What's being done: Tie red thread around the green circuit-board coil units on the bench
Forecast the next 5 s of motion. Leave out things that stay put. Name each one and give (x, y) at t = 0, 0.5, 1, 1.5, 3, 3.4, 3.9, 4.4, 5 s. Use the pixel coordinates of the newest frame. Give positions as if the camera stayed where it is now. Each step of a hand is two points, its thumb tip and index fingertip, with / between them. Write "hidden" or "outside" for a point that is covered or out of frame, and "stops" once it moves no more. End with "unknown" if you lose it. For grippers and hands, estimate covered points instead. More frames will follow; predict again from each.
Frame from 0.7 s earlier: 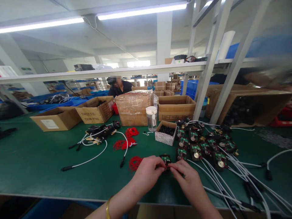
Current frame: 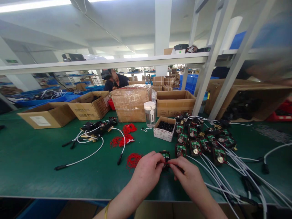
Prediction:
left hand: (160, 163)/(164, 167) (158, 158)/(162, 161) (158, 153)/(163, 156) (158, 153)/(162, 155) (159, 152)/(161, 154) (161, 153)/(161, 154) (161, 153)/(160, 154) (157, 154)/(161, 153) (157, 154)/(161, 153)
right hand: (172, 164)/(167, 165) (171, 159)/(167, 158) (171, 156)/(169, 158) (170, 156)/(169, 158) (165, 152)/(163, 153) (167, 152)/(164, 152) (168, 151)/(165, 153) (171, 151)/(167, 154) (168, 152)/(167, 154)

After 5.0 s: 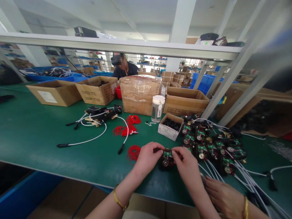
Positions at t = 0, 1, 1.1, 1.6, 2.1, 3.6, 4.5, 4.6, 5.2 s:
left hand: (161, 151)/(165, 150) (160, 154)/(165, 150) (160, 154)/(165, 150) (159, 156)/(165, 150) (159, 157)/(165, 150) (159, 164)/(164, 149) (160, 166)/(164, 150) (160, 167)/(164, 150) (160, 164)/(164, 150)
right hand: (173, 151)/(171, 152) (175, 156)/(173, 155) (176, 156)/(173, 157) (175, 158)/(173, 158) (175, 161)/(173, 161) (170, 166)/(171, 161) (171, 167)/(170, 162) stops

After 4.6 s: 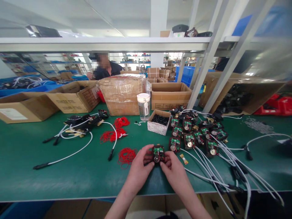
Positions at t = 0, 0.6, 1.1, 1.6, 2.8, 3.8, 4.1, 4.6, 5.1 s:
left hand: (152, 165)/(154, 147) (152, 161)/(154, 147) (150, 161)/(154, 147) (152, 162)/(154, 147) (152, 164)/(154, 147) (152, 149)/(156, 146) (150, 157)/(155, 145) (151, 163)/(155, 145) (154, 158)/(155, 143)
right hand: (162, 162)/(161, 157) (163, 162)/(162, 156) (163, 162)/(162, 157) (161, 161)/(162, 157) (163, 161)/(162, 157) (165, 147)/(160, 147) (166, 155)/(160, 145) (163, 163)/(160, 144) (187, 164)/(180, 161)

